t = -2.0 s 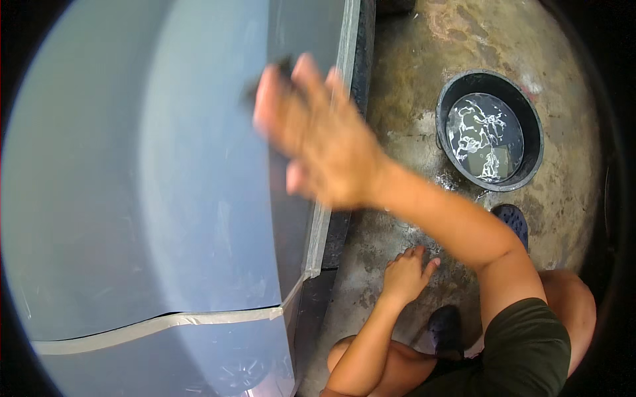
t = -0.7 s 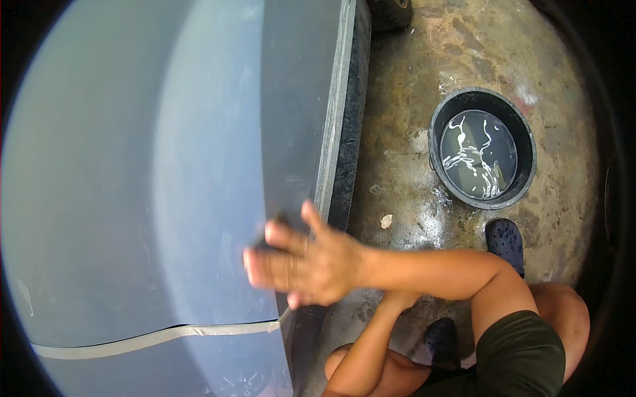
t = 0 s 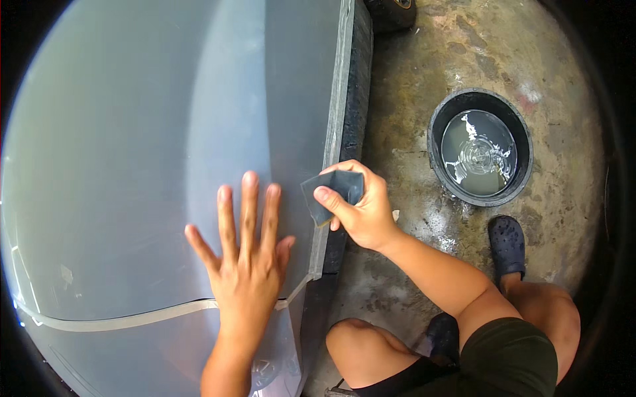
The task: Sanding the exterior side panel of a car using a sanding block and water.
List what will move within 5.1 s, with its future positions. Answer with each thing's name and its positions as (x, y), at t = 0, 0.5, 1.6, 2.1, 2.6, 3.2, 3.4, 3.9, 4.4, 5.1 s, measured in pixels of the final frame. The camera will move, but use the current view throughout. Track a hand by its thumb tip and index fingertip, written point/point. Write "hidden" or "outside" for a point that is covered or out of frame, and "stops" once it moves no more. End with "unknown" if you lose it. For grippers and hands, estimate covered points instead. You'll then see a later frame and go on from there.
dark gray folded sanding pad: (334, 192) (287, 176) (310, 92) (288, 144) (295, 163) (295, 149) (297, 203) (331, 164) (322, 164) (291, 144)
left hand: (285, 239)/(267, 190) (267, 276)/(240, 256) (263, 266)/(237, 256) (263, 268)/(237, 255) (264, 266)/(238, 257) (263, 269)/(237, 255) (266, 265)/(240, 251) (267, 252)/(263, 210) (267, 248)/(267, 204) (283, 266)/(274, 230)
right hand: (316, 189)/(321, 178) (258, 175)/(278, 158) (279, 90)/(296, 78) (265, 147)/(279, 132) (273, 164)/(286, 148) (271, 151)/(284, 137) (279, 201)/(291, 187) (308, 164)/(321, 150) (299, 165)/(312, 150) (265, 140)/(281, 127)

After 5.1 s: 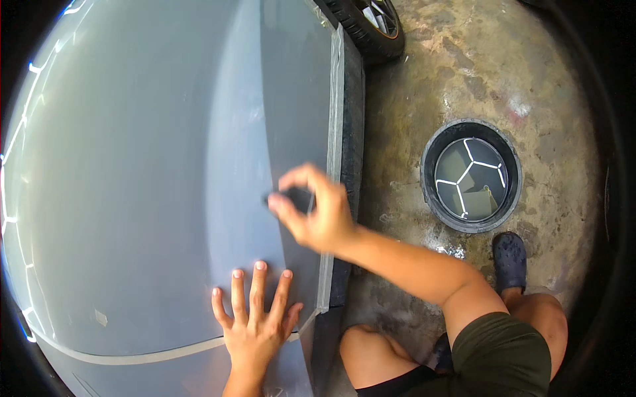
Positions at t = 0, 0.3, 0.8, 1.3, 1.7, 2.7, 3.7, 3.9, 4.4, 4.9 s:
dark gray folded sanding pad: (295, 199) (287, 101) (290, 152) (298, 199) (286, 126) (295, 156) (295, 127) (324, 100) (338, 186) (282, 114)
left hand: (294, 303)/(285, 273) (292, 303)/(283, 276) (290, 305)/(279, 277) (294, 303)/(281, 275) (293, 304)/(278, 276) (293, 304)/(277, 276) (287, 297)/(243, 267) (284, 296)/(265, 262) (266, 174)/(266, 123) (291, 307)/(283, 265)
right hand: (272, 197)/(285, 184) (264, 98)/(281, 90) (263, 153)/(283, 139) (269, 203)/(289, 184) (261, 132)/(286, 119) (269, 151)/(293, 145) (263, 127)/(294, 118) (298, 93)/(319, 90) (316, 179)/(334, 173) (259, 119)/(283, 101)

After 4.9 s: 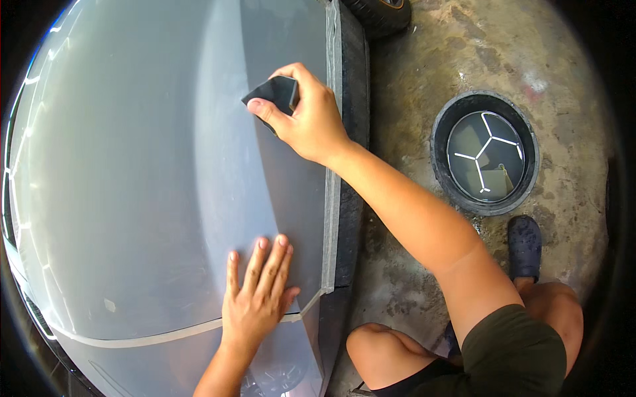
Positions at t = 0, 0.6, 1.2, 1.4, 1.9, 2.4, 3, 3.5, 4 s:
dark gray folded sanding pad: (274, 95) (269, 102) (287, 165) (299, 175) (309, 198) (309, 182) (272, 125) (272, 120) (342, 222)
left hand: (294, 288)/(285, 247) (293, 291)/(277, 275) (293, 289)/(277, 274) (292, 289)/(276, 273) (294, 291)/(277, 273) (293, 292)/(275, 273) (291, 293)/(273, 274) (290, 292)/(272, 275) (277, 270)/(275, 224)
right hand: (250, 103)/(274, 82) (245, 113)/(269, 90) (260, 173)/(283, 151) (270, 180)/(291, 157) (278, 204)/(299, 182) (274, 185)/(299, 167) (246, 136)/(273, 120) (247, 135)/(275, 116) (318, 223)/(337, 208)

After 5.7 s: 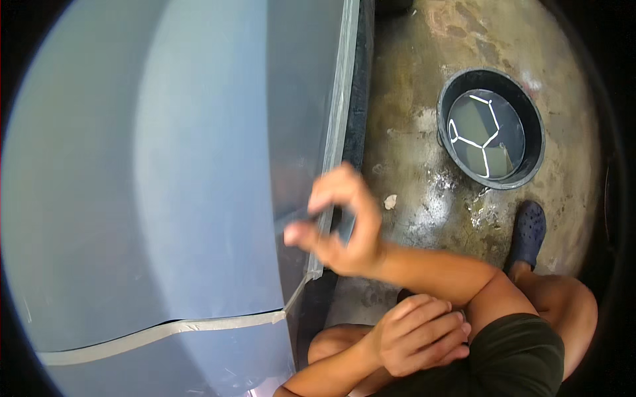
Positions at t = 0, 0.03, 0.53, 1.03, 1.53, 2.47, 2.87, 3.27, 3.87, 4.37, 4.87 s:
dark gray folded sanding pad: (320, 221) (332, 194) (325, 170) (310, 156) (295, 160) (306, 246) (306, 209) (304, 246) (310, 189) (308, 256) (301, 209)
left hand: (464, 337)/(464, 319) (463, 343)/(463, 326) (467, 351)/(470, 335) (463, 347)/(467, 333) (461, 345)/(463, 333) (457, 344)/(459, 332) (457, 347)/(461, 332) (456, 345)/(460, 328) (456, 340)/(462, 323) (456, 343)/(461, 326) (458, 345)/(462, 330)
right hand: (279, 236)/(308, 202) (274, 207)/(311, 171) (269, 186)/(311, 148) (259, 180)/(304, 139) (246, 187)/(289, 149) (281, 241)/(288, 224) (279, 219)/(293, 197) (283, 248)/(292, 232) (272, 197)/(292, 175) (272, 274)/(294, 248) (257, 234)/(291, 196)

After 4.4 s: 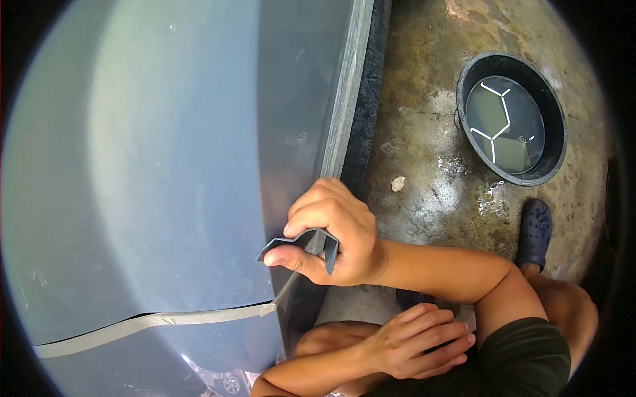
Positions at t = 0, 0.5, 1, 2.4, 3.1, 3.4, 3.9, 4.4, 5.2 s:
dark gray folded sanding pad: (305, 243) (299, 186) (286, 134) (317, 83) (311, 246) (306, 266) (304, 278) stops
left hand: (460, 349)/(468, 334) (462, 352)/(470, 338) (458, 348)/(466, 334) (261, 202)/(67, 163) (434, 370)/(425, 363) (464, 378)/(454, 367) (467, 383)/(460, 371) (445, 362)/(455, 359) (456, 375)/(451, 363)
right hand: (261, 263)/(289, 232) (241, 216)/(288, 169) (231, 164)/(285, 119) (266, 86)/(308, 63) (273, 263)/(300, 228) (270, 282)/(293, 250) (267, 300)/(287, 268) (264, 301)/(282, 271) (270, 304)/(288, 271)

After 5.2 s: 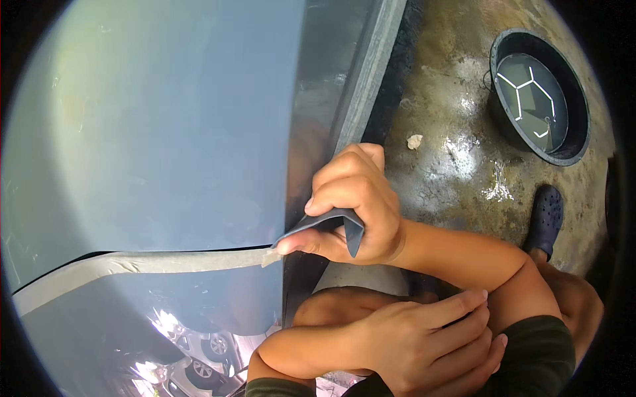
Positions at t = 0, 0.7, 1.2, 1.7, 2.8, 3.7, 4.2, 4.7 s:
dark gray folded sanding pad: (325, 222) (338, 202) (322, 233) (312, 251) (412, 116) (344, 180) (326, 234) (323, 232)
left hand: (494, 353)/(491, 338) (498, 361)/(496, 346) (499, 360)/(496, 344) (498, 361)/(495, 344) (459, 360)/(487, 332) (239, 224)/(67, 299) (163, 261)/(69, 324) (179, 251)/(70, 316)
right hand: (277, 251)/(306, 206) (287, 198)/(320, 187) (298, 225)/(330, 204) (294, 237)/(317, 228) (347, 106)/(402, 79) (289, 195)/(321, 169) (281, 237)/(307, 218) (286, 239)/(309, 214)

